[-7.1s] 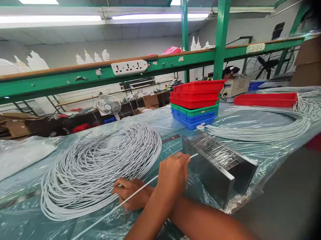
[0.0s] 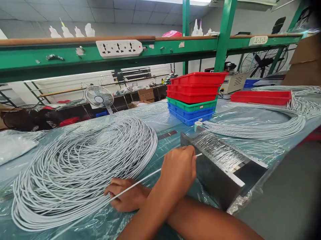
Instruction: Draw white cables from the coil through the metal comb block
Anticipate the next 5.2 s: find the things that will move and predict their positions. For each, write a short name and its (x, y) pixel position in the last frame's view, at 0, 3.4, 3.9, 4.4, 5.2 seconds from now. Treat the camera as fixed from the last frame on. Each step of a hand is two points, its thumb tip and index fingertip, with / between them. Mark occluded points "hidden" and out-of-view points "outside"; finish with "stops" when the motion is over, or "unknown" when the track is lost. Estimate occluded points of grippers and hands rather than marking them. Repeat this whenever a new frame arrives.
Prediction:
white cable: (126, 189) (65, 231) outside hidden hidden
right hand: (113, 199)/(104, 197) (97, 203)/(100, 217) (157, 131)/(156, 135) unknown

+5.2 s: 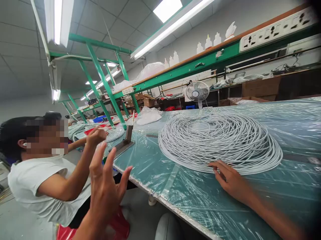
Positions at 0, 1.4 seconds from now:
left hand: (130, 162)/(119, 146) outside

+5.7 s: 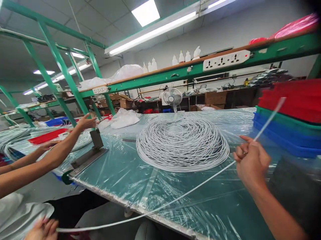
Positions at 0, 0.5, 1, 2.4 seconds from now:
right hand: (249, 141)/(242, 137) (199, 145)/(196, 136) (181, 173)/(176, 171) unknown

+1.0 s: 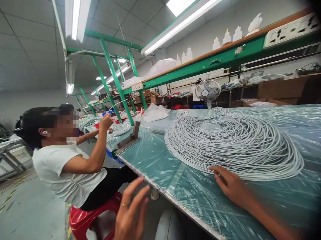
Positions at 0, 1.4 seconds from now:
left hand: (143, 199)/(149, 188) outside

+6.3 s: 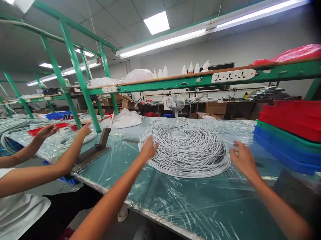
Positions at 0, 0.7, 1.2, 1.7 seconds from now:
white cable: hidden hidden (106, 166) (185, 172)
left hand: (163, 155)/(161, 148) (118, 191)/(115, 169) (151, 236)/(148, 236) (259, 183)/(260, 191)
right hand: (230, 147)/(231, 141) (178, 181)/(174, 181) (179, 180)/(174, 180) (178, 180)/(174, 178)

